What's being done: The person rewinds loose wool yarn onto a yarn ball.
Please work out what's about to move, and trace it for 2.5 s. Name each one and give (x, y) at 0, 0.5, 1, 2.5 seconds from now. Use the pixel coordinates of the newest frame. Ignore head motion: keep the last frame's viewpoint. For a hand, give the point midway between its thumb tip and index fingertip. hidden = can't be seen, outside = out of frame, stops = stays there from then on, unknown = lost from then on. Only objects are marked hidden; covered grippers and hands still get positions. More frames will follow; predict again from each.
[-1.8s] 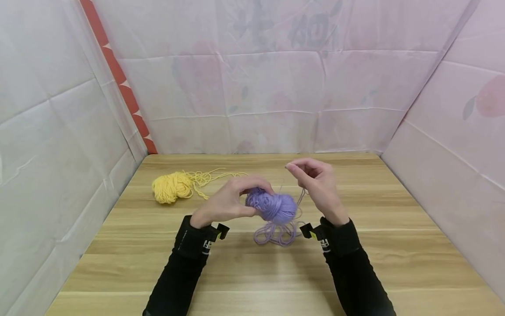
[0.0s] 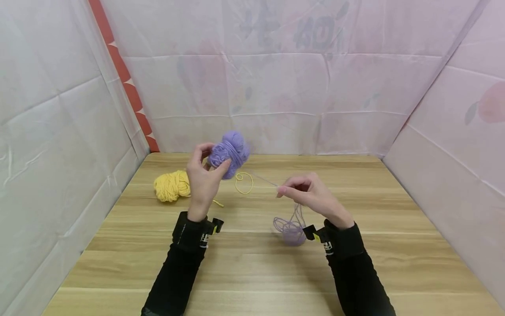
purple yarn ball: (230, 154) (249, 171) (273, 210) (263, 180)
left hand: (230, 154) (252, 172) (277, 208) (251, 180)
right hand: (289, 195) (310, 185) (314, 170) (298, 173)

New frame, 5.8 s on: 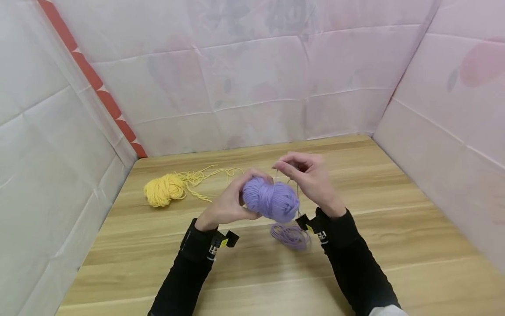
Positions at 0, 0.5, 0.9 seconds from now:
purple yarn ball: (271, 199) (243, 165) (212, 148)
left hand: (273, 201) (245, 170) (215, 153)
right hand: (285, 167) (274, 177) (269, 181)

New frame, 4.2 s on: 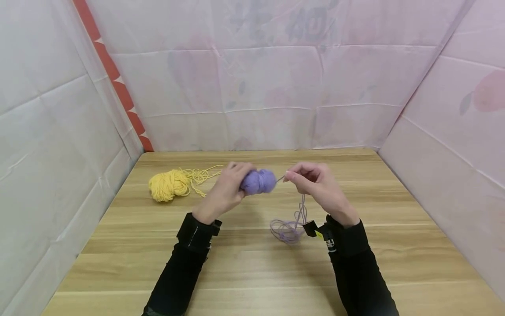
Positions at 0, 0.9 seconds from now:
purple yarn ball: (258, 182) (236, 166)
left hand: (259, 183) (244, 175)

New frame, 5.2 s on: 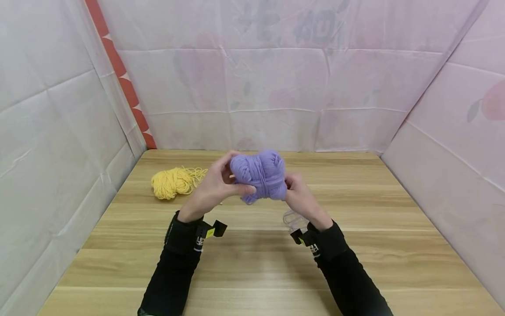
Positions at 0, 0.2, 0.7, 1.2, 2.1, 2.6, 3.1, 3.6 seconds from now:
purple yarn ball: (260, 176) (253, 165) (251, 163) (259, 175) (272, 205) (260, 182) (237, 158) (224, 153)
left hand: (260, 176) (254, 167) (256, 167) (264, 181) (273, 208) (259, 183) (235, 162) (222, 156)
right hand: (281, 191) (276, 192) (276, 190) (287, 185) (284, 187) (280, 190) (280, 196) (314, 191)

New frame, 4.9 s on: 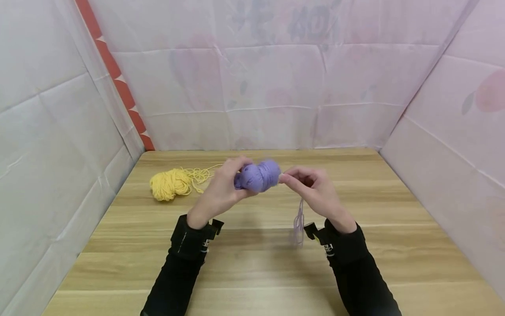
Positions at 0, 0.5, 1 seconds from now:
purple yarn ball: (259, 176) (273, 204) (263, 185)
left hand: (263, 182) (276, 206) (264, 190)
right hand: (291, 182) (288, 184) (280, 185)

